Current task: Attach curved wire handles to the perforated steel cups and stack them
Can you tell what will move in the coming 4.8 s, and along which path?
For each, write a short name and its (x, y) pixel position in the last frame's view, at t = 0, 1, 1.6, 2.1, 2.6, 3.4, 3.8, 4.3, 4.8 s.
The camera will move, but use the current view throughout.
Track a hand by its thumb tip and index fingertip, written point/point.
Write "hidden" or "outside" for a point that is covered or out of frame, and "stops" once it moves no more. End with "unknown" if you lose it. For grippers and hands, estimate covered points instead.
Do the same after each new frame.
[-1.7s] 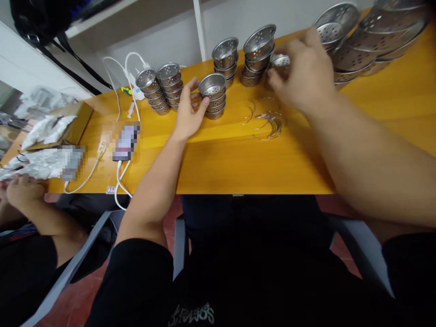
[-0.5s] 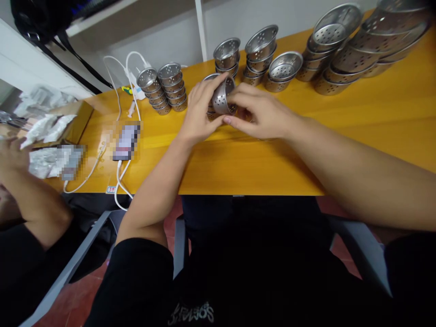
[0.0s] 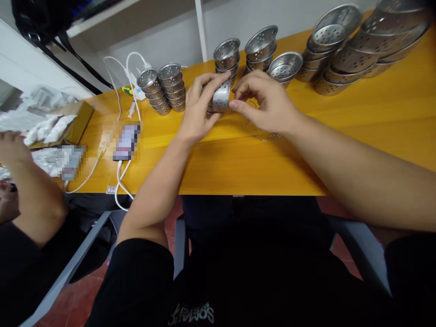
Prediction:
perforated steel cup: (220, 96) (190, 76) (206, 80) (210, 82) (210, 81) (205, 72) (192, 65) stops
stack of perforated steel cups: (214, 101) (214, 101) (214, 101) (213, 107) (213, 107) (209, 97) (196, 87) stops
left hand: (224, 111)/(228, 75) (196, 90)/(177, 57) (213, 86)/(205, 69) (217, 88)/(207, 69) (221, 88)/(209, 68) (207, 87)/(207, 81) (226, 115)/(223, 100) (219, 113)/(215, 101) (218, 114)/(217, 104)
right hand: (226, 106)/(234, 105) (235, 120)/(247, 111) (223, 122)/(215, 96) (221, 120)/(216, 81) (220, 122)/(214, 79) (221, 124)/(214, 88) (223, 122)/(219, 97) (225, 119)/(222, 94) (225, 86)/(219, 57)

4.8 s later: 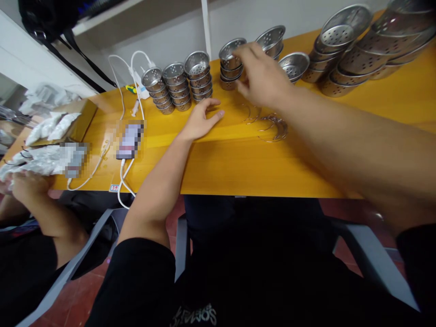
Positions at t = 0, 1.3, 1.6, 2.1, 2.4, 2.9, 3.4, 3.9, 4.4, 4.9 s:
perforated steel cup: (232, 52) (228, 111) (228, 107) (226, 104) (227, 102) (229, 104) (218, 100) (219, 96) (221, 102) (221, 106)
perforated steel cup: (231, 64) (226, 121) (227, 119) (231, 124) stops
left hand: (222, 114)/(221, 104) (230, 134)/(231, 104) (231, 131)/(231, 99) (234, 124)/(229, 89) (236, 120)/(231, 87) (232, 122)/(232, 91) (223, 102)/(215, 100) (218, 96)/(215, 98) (223, 113)/(213, 95) (222, 116)/(213, 98)
right hand: (230, 86)/(225, 57) (227, 131)/(229, 130) (227, 131)/(220, 117) (226, 127)/(223, 115) (223, 129)/(220, 104) (231, 113)/(225, 110) (240, 125)/(249, 119) (239, 122)/(237, 119) (259, 113)/(271, 113) (233, 141)/(230, 138)

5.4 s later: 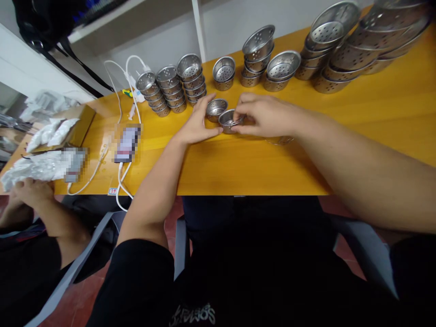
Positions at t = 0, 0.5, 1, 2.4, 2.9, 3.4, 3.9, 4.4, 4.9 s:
perforated steel cup: (230, 121) (224, 105) (223, 106) (215, 100) (217, 104) stops
left hand: (221, 135)/(216, 96) (225, 130)/(223, 93) (228, 126)/(223, 94) (218, 115)/(211, 96) (220, 116)/(215, 101) (222, 118)/(214, 101) (221, 119)/(212, 97) (220, 115)/(211, 93) (220, 113)/(210, 83)
right hand: (228, 130)/(230, 127) (225, 126)/(220, 109) (222, 128)/(211, 98) (225, 124)/(215, 105) (225, 124)/(214, 104) (227, 115)/(222, 96) (270, 87)/(273, 75) (268, 91)/(269, 86) (262, 89)/(263, 84)

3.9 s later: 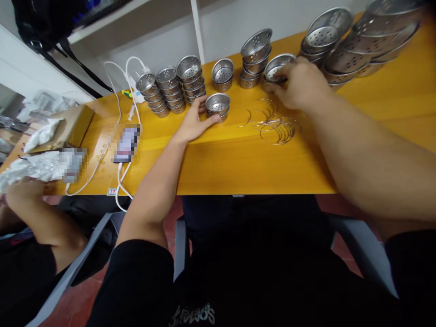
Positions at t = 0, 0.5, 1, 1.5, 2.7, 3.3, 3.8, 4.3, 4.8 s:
perforated steel cup: (279, 68) (279, 72) (275, 64) (225, 98) (218, 100) (220, 105) (219, 103) (197, 90) (199, 94)
perforated steel cup: (273, 84) (272, 88) (271, 80) (216, 111) (207, 108) (208, 110) (206, 109) (189, 101) (197, 114)
left hand: (220, 119)/(211, 98) (220, 116)/(210, 94) (219, 113)/(210, 85) (234, 121)/(227, 86) (229, 118)/(221, 80) (227, 128)/(226, 84) (226, 126)/(222, 84) (212, 103)/(196, 80) (195, 90)/(200, 98)
right hand: (268, 88)/(271, 77) (266, 92)/(268, 88) (260, 91)/(262, 86) (220, 125)/(219, 118) (225, 117)/(223, 110) (226, 120)/(232, 116) (225, 115)/(230, 113) (233, 104)/(233, 102) (236, 123)/(248, 116)

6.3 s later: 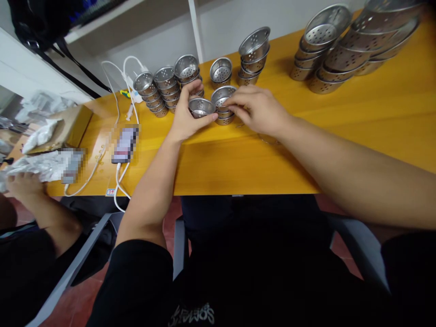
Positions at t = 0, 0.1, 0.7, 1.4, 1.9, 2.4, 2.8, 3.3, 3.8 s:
perforated steel cup: (224, 119) (224, 119) (224, 119) (224, 119) (224, 119) (224, 119) (224, 119) (208, 116) (209, 117)
perforated steel cup: (224, 113) (224, 113) (224, 113) (224, 113) (224, 113) (224, 113) (224, 113) (208, 110) (209, 111)
perforated steel cup: (223, 99) (224, 96) (221, 91) (221, 91) (221, 91) (221, 91) (221, 91) (208, 104) (208, 105)
perforated steel cup: (201, 109) (201, 107) (212, 104) (213, 106) (214, 105) (198, 91) (203, 86) (204, 88) (206, 91)
left hand: (216, 121)/(204, 81) (215, 121)/(199, 77) (224, 126)/(215, 84) (221, 129)/(223, 82) (220, 129)/(218, 81) (204, 106)/(194, 75) (207, 101)/(200, 72) (203, 102)/(197, 81) (206, 105)/(199, 86)
right hand: (221, 112)/(217, 111) (222, 109)/(217, 107) (218, 126)/(208, 112) (218, 122)/(216, 113) (220, 119)/(218, 114) (239, 122)/(248, 115) (223, 119)/(220, 101) (221, 134)/(211, 122) (221, 132)/(214, 123)

